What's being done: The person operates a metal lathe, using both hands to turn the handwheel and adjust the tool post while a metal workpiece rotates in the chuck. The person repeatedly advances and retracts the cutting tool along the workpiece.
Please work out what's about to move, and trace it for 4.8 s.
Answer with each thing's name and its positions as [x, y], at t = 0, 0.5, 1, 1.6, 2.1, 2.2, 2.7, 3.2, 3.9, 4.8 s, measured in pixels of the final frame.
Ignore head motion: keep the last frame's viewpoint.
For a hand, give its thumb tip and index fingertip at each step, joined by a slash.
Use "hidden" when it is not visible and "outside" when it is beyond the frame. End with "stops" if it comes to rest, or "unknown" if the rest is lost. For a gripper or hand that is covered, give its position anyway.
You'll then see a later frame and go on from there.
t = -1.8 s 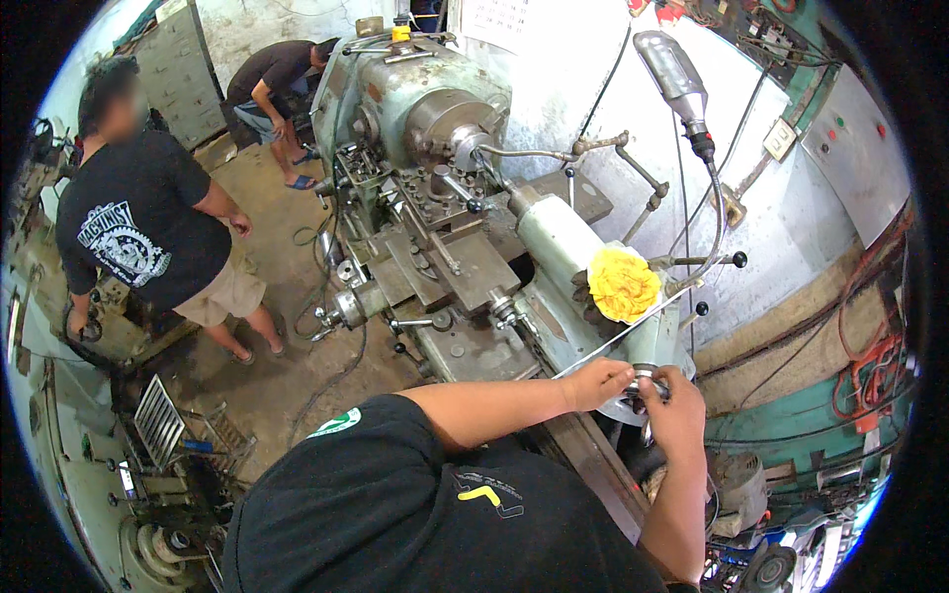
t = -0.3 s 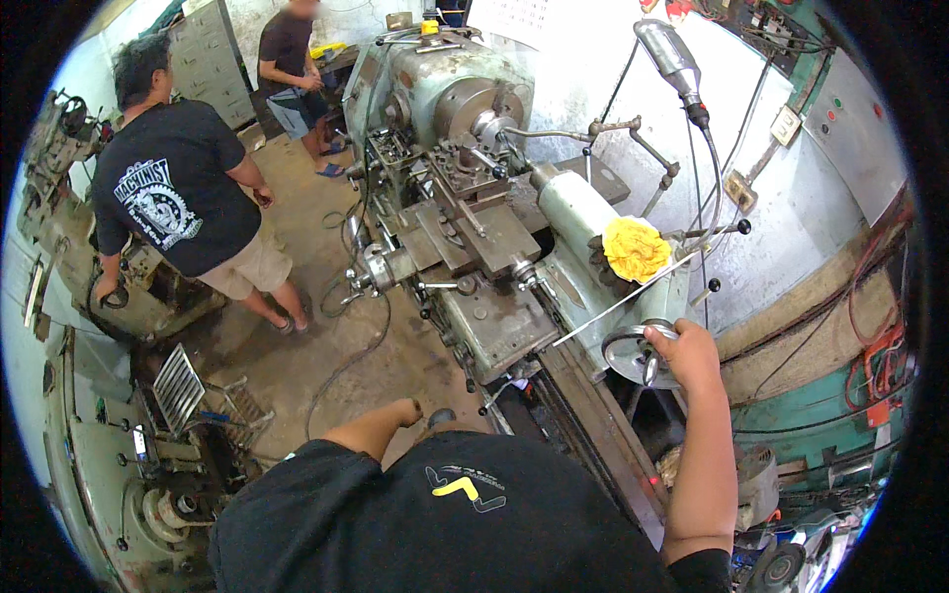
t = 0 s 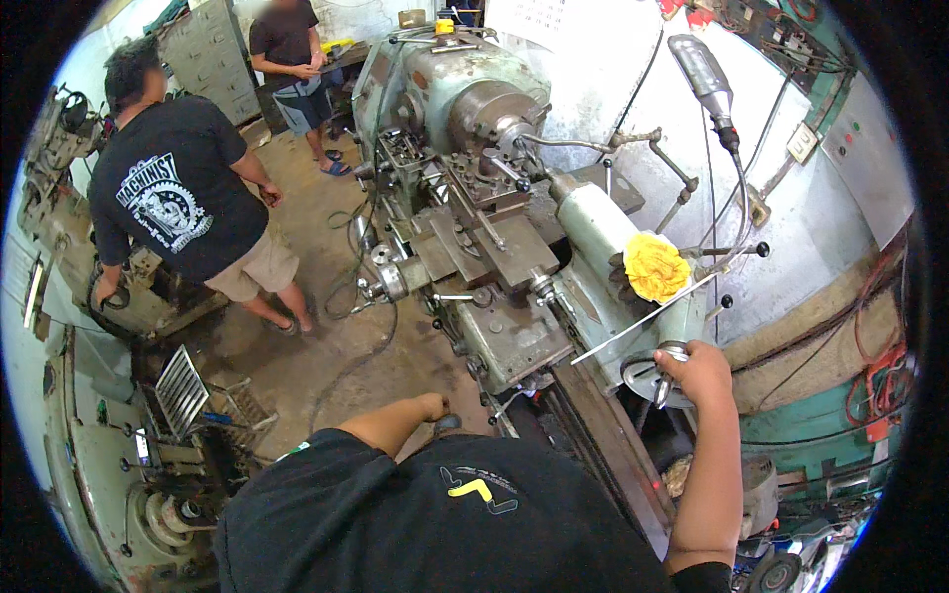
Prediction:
left hand: [449, 416]/[444, 409] [416, 406]/[408, 404] [437, 403]/[427, 404] [440, 402]/[428, 403] [426, 409]/[417, 409] [422, 410]/[413, 411] [428, 402]/[420, 402] [413, 398]/[405, 399] [422, 400]/[416, 397] [422, 395]/[416, 395]
right hand: [657, 357]/[685, 363] [646, 362]/[677, 365] [641, 365]/[672, 370] [622, 370]/[650, 370] [672, 369]/[690, 371] [672, 369]/[692, 372] [656, 365]/[683, 370] [653, 363]/[677, 367] [634, 368]/[660, 372] [706, 369]/[703, 382]

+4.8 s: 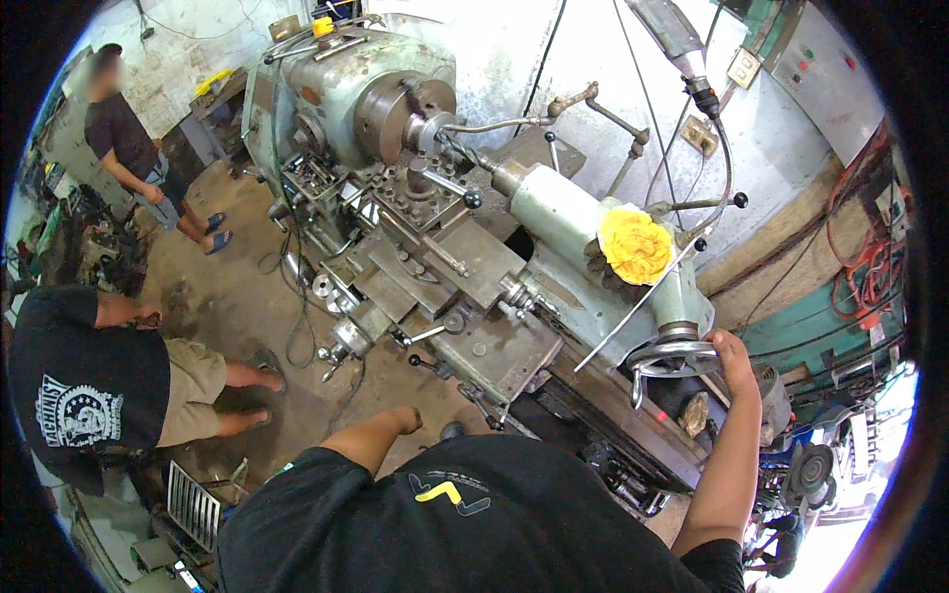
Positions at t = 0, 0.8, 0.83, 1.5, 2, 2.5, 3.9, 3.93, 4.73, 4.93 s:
right hand: [708, 336]/[705, 343] [700, 332]/[704, 346] [700, 332]/[705, 346] [691, 331]/[702, 347] [662, 335]/[689, 349] [650, 351]/[683, 350] [697, 336]/[696, 335] [697, 339]/[696, 338] [657, 341]/[681, 341] [655, 342]/[678, 341]

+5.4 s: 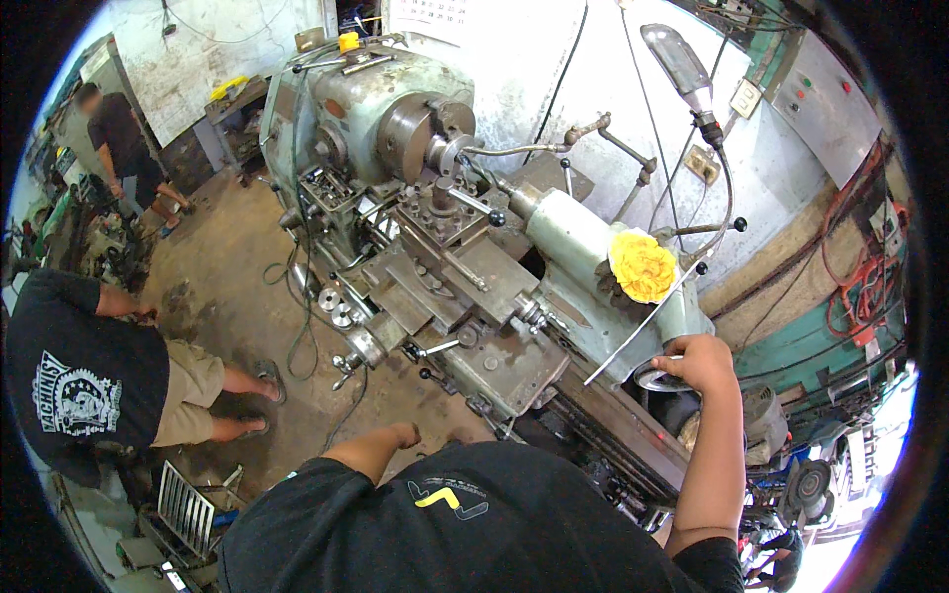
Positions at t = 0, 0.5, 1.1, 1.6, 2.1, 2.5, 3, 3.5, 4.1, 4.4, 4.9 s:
right hand: [655, 365]/[675, 356] [640, 371]/[665, 359] [658, 349]/[677, 342] [705, 351]/[713, 362] [685, 353]/[702, 362] [683, 352]/[702, 362] [678, 351]/[697, 360] [649, 359]/[675, 363] [640, 363]/[667, 368] [639, 364]/[647, 365] [624, 372]/[626, 370]

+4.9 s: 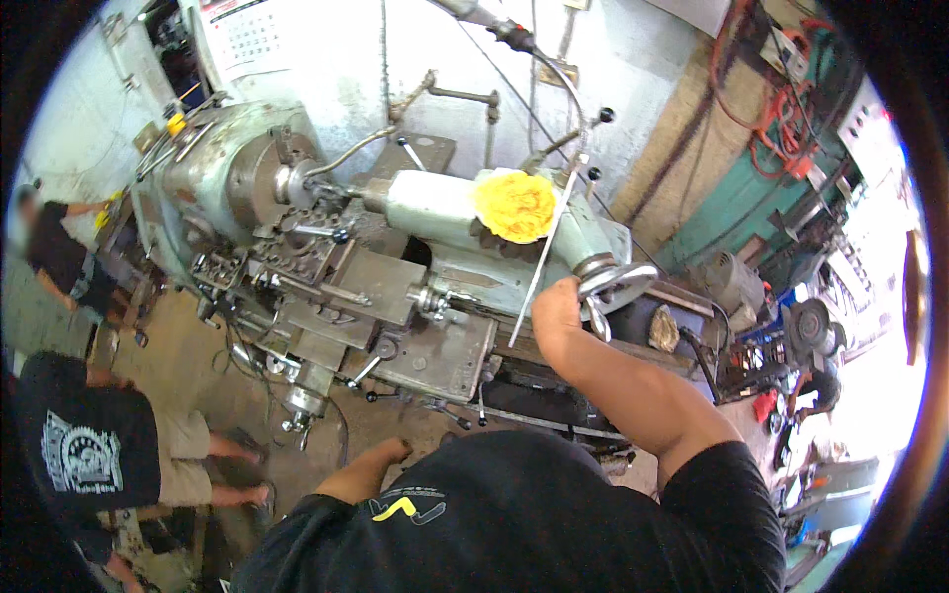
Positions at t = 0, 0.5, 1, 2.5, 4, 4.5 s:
chrome tailstock handwheel: [612, 288] [615, 288] [613, 286] [601, 291] [593, 294] [586, 291]
left hand: [413, 450]/[407, 452] [409, 455]/[402, 461] [408, 453]/[404, 454] [432, 464]/[426, 469] [577, 331]/[544, 304] [572, 337]/[542, 305]
right hand: [553, 313]/[555, 309] [558, 307]/[563, 304] [562, 306]/[566, 300] [597, 274]/[620, 267] [540, 306]/[562, 286] [631, 268]/[618, 265]

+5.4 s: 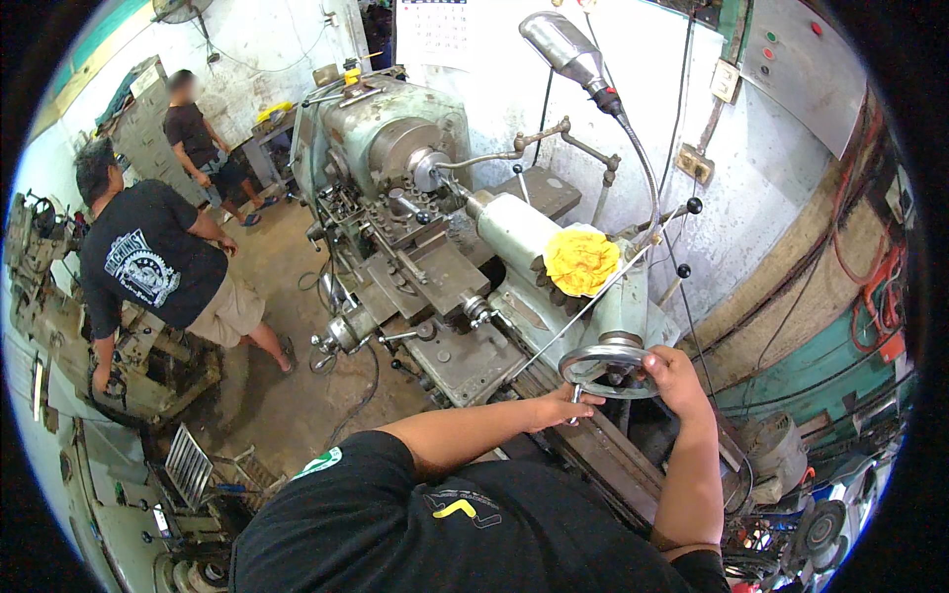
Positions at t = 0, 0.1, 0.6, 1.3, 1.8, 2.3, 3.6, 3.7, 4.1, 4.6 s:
left hand: [591, 411]/[595, 387] [598, 415]/[599, 404] [603, 416]/[591, 403] [573, 371]/[559, 361] [573, 379]/[571, 367] [579, 370]/[568, 356] [579, 380]/[574, 373] [580, 380]/[576, 373] [581, 379]/[580, 372] [588, 385]/[588, 381]
right hand: [642, 357]/[640, 368] [625, 355]/[637, 361] [609, 354]/[626, 350] [612, 353]/[628, 350] [583, 356]/[616, 355] [573, 356]/[614, 361] [618, 351]/[641, 351] [617, 351]/[641, 351] [615, 349]/[641, 349] [583, 354]/[626, 351]

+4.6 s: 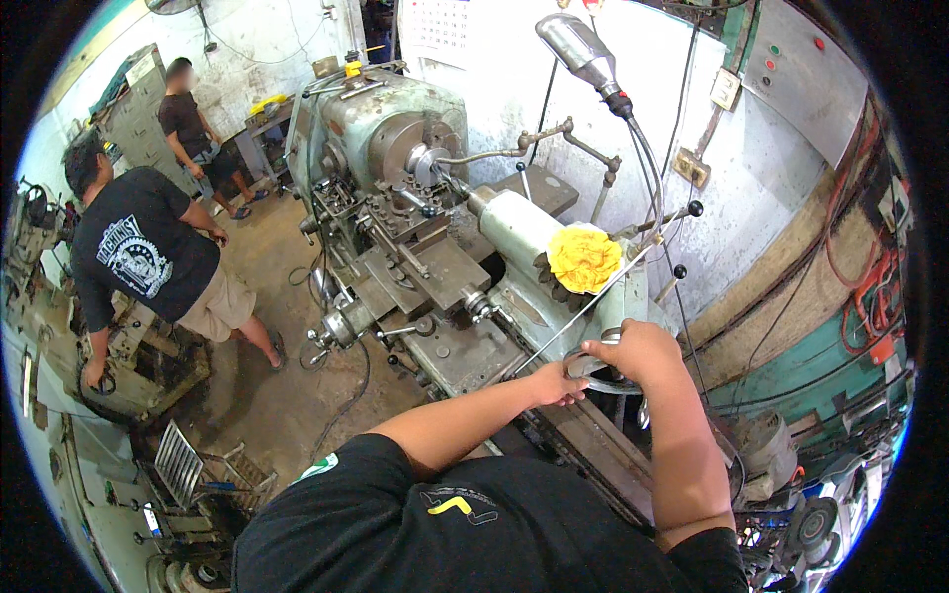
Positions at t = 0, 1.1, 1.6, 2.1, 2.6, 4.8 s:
chrome tailstock handwheel: [614, 368] [610, 366] [634, 380] [647, 396] stops
left hand: [587, 381]/[586, 378] [408, 419]/[401, 417] [453, 208]/[455, 208] [475, 217]/[463, 224] stops
right hand: [587, 350]/[627, 347] [582, 362]/[626, 352] [584, 387]/[625, 366] [710, 374]/[704, 379] [679, 369]/[670, 376] [622, 376]/[640, 388]

